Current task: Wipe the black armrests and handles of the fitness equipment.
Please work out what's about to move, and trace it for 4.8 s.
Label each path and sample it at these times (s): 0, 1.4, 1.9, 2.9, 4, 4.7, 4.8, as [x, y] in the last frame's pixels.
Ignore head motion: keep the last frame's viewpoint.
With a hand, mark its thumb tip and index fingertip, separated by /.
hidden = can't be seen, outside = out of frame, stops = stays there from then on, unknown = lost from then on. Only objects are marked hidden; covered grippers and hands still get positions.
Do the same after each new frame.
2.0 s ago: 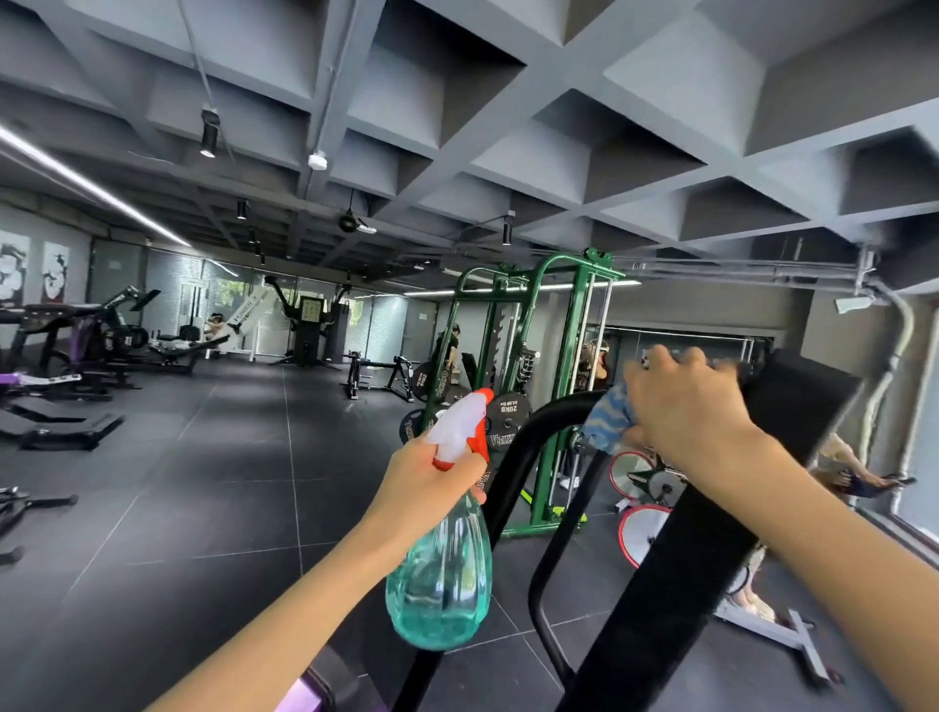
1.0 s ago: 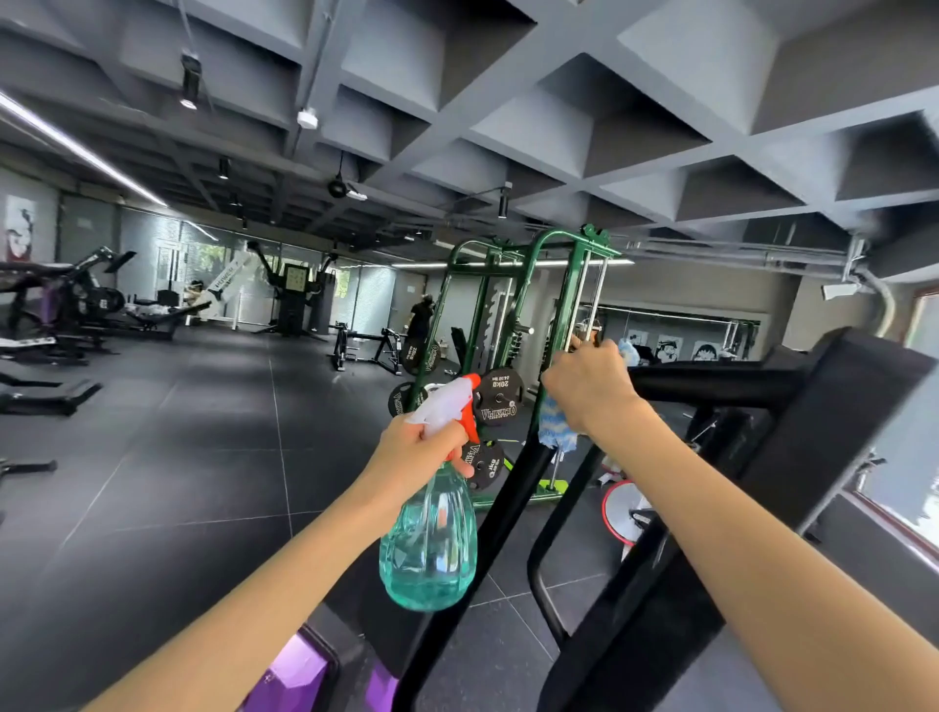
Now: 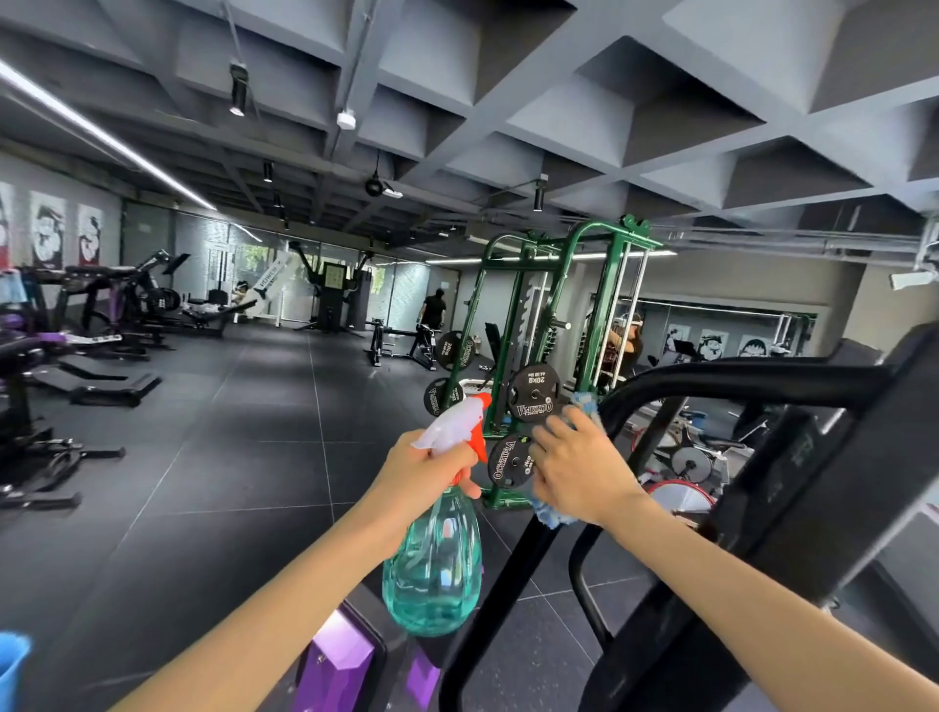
green spray bottle: [436, 536] [456, 532] [475, 527] [548, 487] [546, 446] [530, 456] [534, 459]
blue zigzag cleaning cloth: [560, 470] [616, 353] [669, 327] [632, 394] [691, 413] [653, 441] [647, 439]
left hand: [466, 459]/[469, 469] [498, 446]/[512, 448] [518, 439]/[532, 425] [599, 380]/[595, 391] [605, 336]/[598, 347] [610, 353]/[595, 377] [610, 355]/[590, 379]
right hand: [550, 487]/[572, 474] [640, 318]/[641, 352] [678, 293]/[672, 297] [656, 307]/[627, 341] [641, 317]/[649, 330] [654, 352]/[650, 351] [660, 337]/[651, 323]

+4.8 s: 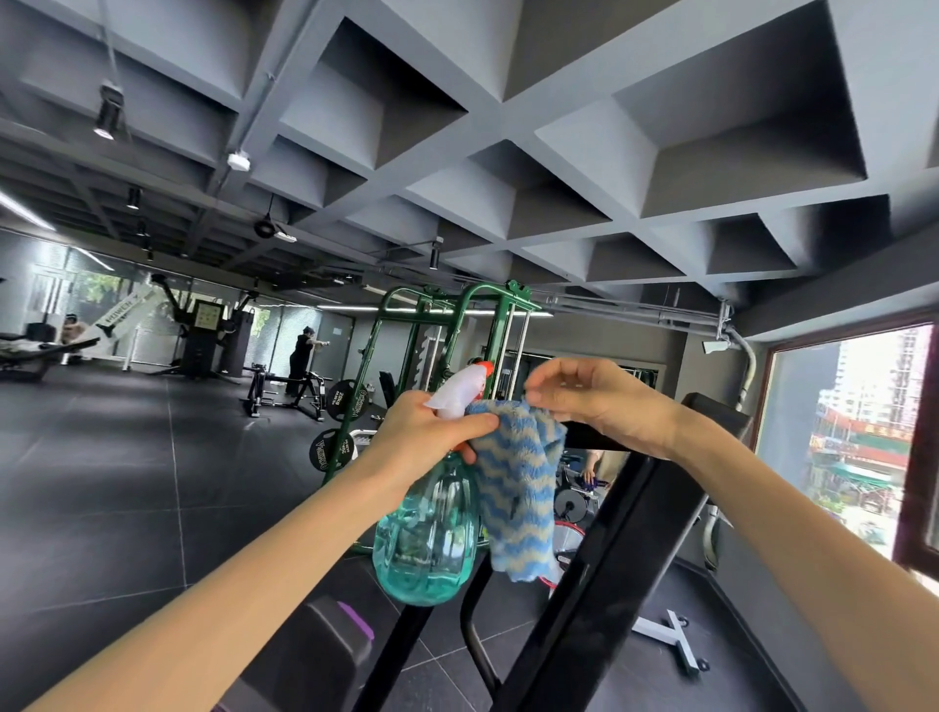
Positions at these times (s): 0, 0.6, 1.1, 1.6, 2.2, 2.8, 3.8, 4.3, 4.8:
green spray bottle: [430, 508] [442, 502] [432, 524] [437, 502] [459, 498] [428, 507] [399, 527] [372, 537] [344, 550]
blue zigzag cleaning cloth: [518, 484] [524, 459] [526, 486] [527, 497] [564, 453] [536, 454] [553, 437] [520, 448] [453, 523]
left hand: [490, 417]/[476, 436] [491, 398]/[483, 416] [499, 431]/[483, 446] [490, 408]/[480, 418] [510, 406]/[496, 380] [488, 423]/[484, 429] [451, 433]/[454, 433] [423, 436]/[426, 430] [410, 454]/[416, 448]
right hand: [525, 405]/[520, 392] [519, 434]/[505, 402] [522, 389]/[511, 415] [527, 404]/[537, 420] [561, 406]/[581, 420] [512, 463]/[522, 410] [540, 465]/[559, 409] [496, 435]/[533, 429] [449, 507]/[457, 505]

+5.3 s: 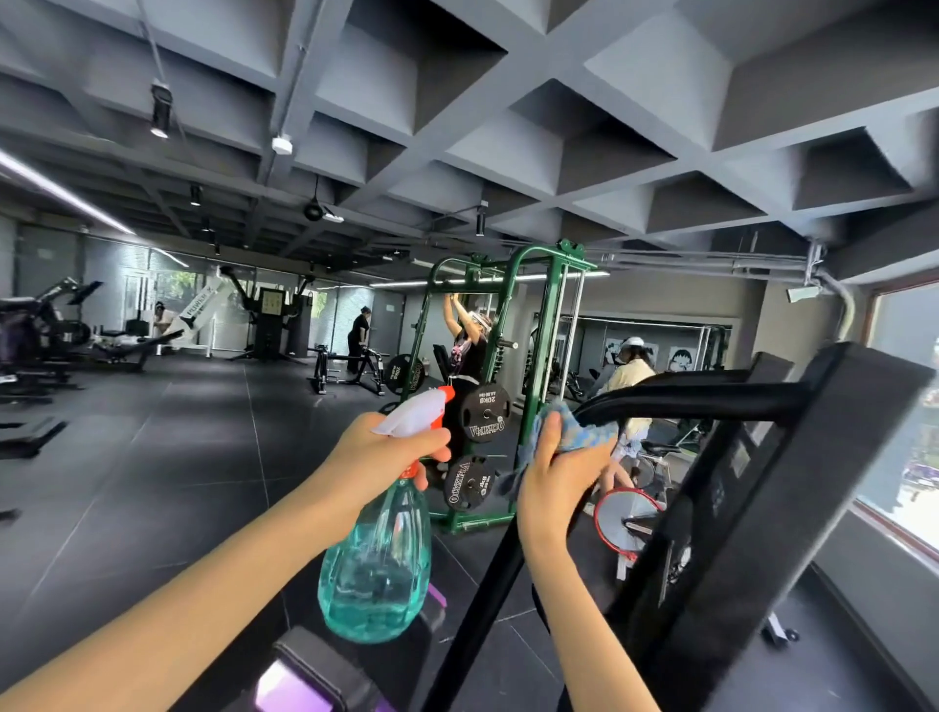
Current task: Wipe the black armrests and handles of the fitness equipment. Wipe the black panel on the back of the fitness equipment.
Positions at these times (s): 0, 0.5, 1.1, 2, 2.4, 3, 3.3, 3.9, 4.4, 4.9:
green spray bottle: [380, 539] [383, 580] [380, 606] [351, 708] outside outside outside outside outside [730, 616]
blue zigzag cleaning cloth: [565, 437] [565, 447] [569, 444] [460, 649] [478, 636] outside outside [512, 710] [630, 677] [749, 586]
left hand: [443, 434]/[447, 426] [449, 484]/[453, 482] [447, 513]/[447, 524] [403, 629]/[403, 639] [389, 670]/[387, 673] outside outside [510, 669]/[507, 675] [665, 578]/[633, 538] [759, 490]/[745, 496]
right hand: [551, 429]/[598, 429] [541, 430]/[579, 425] [540, 433]/[587, 424] [449, 629]/[475, 616] [445, 643]/[473, 624] outside outside outside/[505, 686] outside/[629, 664] [744, 636]/[711, 561]

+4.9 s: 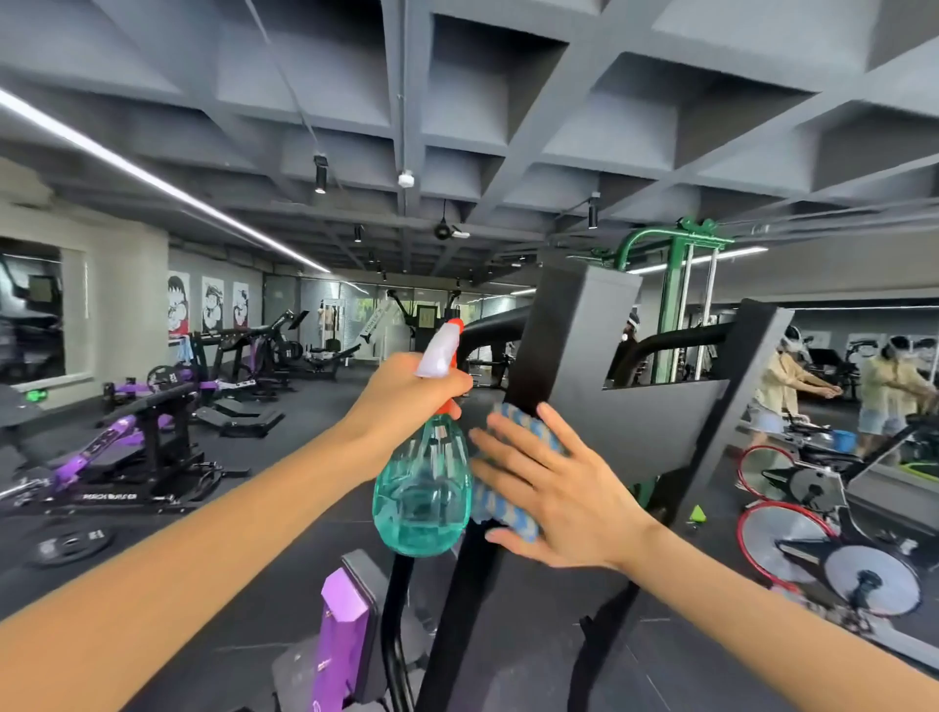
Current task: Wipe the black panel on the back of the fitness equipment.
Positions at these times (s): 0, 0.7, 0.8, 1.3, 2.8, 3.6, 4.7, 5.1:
green spray bottle: [425, 462] [480, 435] [481, 438] [494, 562] [541, 659] [558, 604] [482, 431] [491, 422]
blue zigzag cleaning cloth: [511, 470] [601, 354] [595, 351] [660, 458] [755, 528] [694, 490] [618, 387] [632, 401]
left hand: [470, 376]/[471, 384] [563, 358]/[516, 367] [563, 353]/[518, 365] [541, 454]/[539, 454] [626, 597]/[617, 575] [616, 529]/[609, 524] [532, 327]/[519, 360] [577, 350]/[517, 360]
right hand: [491, 503]/[479, 446] [584, 366]/[633, 310] [582, 366]/[628, 309] [668, 466]/[665, 425] [768, 514]/[757, 520] [699, 476]/[717, 460] [630, 409]/[630, 363] [630, 422]/[657, 381]

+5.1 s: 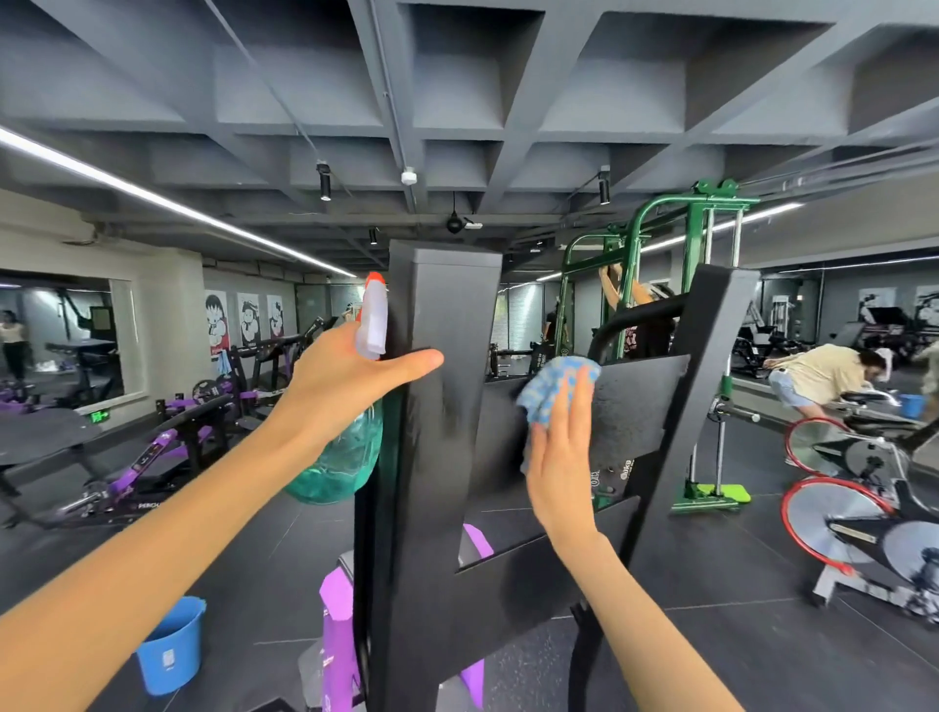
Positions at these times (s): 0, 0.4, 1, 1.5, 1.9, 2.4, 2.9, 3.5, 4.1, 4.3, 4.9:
green spray bottle: [337, 433] [348, 437] [347, 441] [355, 441] [352, 436] [347, 440] [344, 439] [344, 441] [334, 452] [328, 454] [327, 449]
blue zigzag cleaning cloth: [552, 393] [568, 382] [643, 375] [668, 385] [661, 388] [603, 398] [579, 376] [513, 409] [468, 425] [462, 423] [440, 364]
left hand: [439, 348]/[369, 365] [442, 344]/[375, 369] [431, 343]/[373, 368] [430, 348]/[372, 370] [438, 346]/[374, 368] [431, 345]/[373, 365] [435, 347]/[381, 364] [433, 348]/[375, 368] [460, 339]/[399, 359] [397, 314]/[388, 359] [350, 282]/[371, 347]
right hand: [551, 416]/[577, 370] [570, 406]/[599, 369] [615, 390]/[646, 360] [650, 411]/[668, 391] [650, 402]/[673, 387] [595, 423]/[604, 394] [580, 383]/[586, 361] [494, 421]/[497, 366] [486, 372]/[496, 333] [444, 413]/[498, 342] [434, 340]/[513, 289]

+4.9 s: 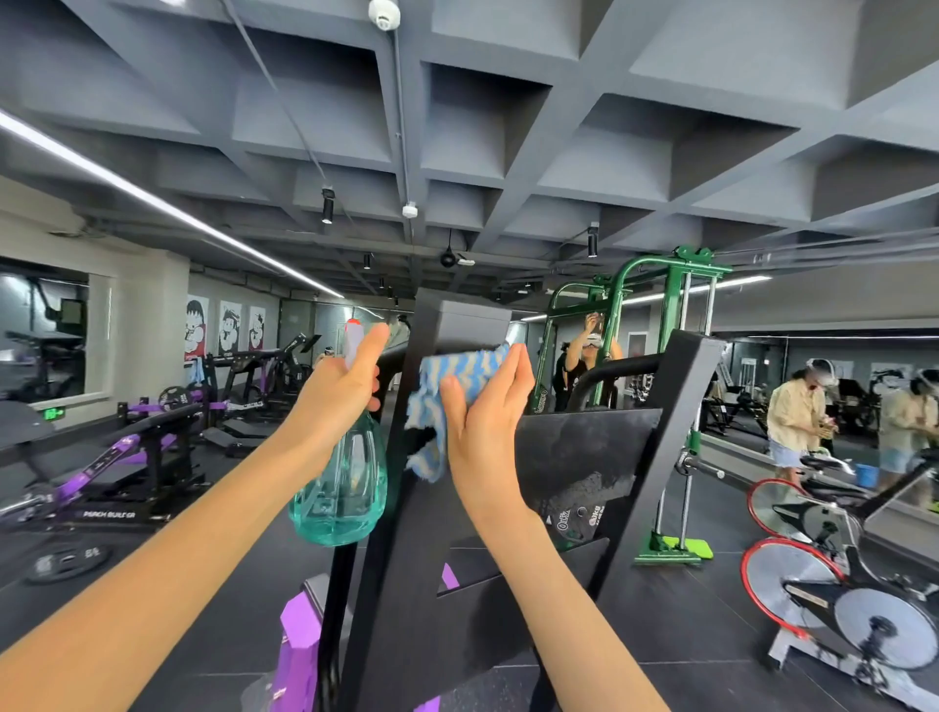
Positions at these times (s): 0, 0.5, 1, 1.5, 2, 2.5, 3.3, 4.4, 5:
green spray bottle: [340, 467] [341, 471] [334, 477] [341, 484] [345, 498] [350, 485] [348, 475] stops
blue zigzag cleaning cloth: [448, 399] [442, 406] [461, 341] [463, 341] [460, 429] [500, 454] [510, 443] hidden [491, 472]
left hand: [379, 322]/[387, 379] [379, 339]/[379, 388] [371, 340]/[376, 389] [384, 350]/[370, 407] [446, 405]/[384, 432] [452, 414]/[395, 413] [450, 416]/[397, 341] [453, 424]/[404, 365] [459, 422]/[400, 358]
right hand: [445, 378]/[517, 341] [403, 389]/[508, 361] [403, 329]/[504, 322] [406, 333]/[512, 327] [426, 417]/[497, 394] [495, 494]/[496, 434] [502, 461]/[515, 418] unknown

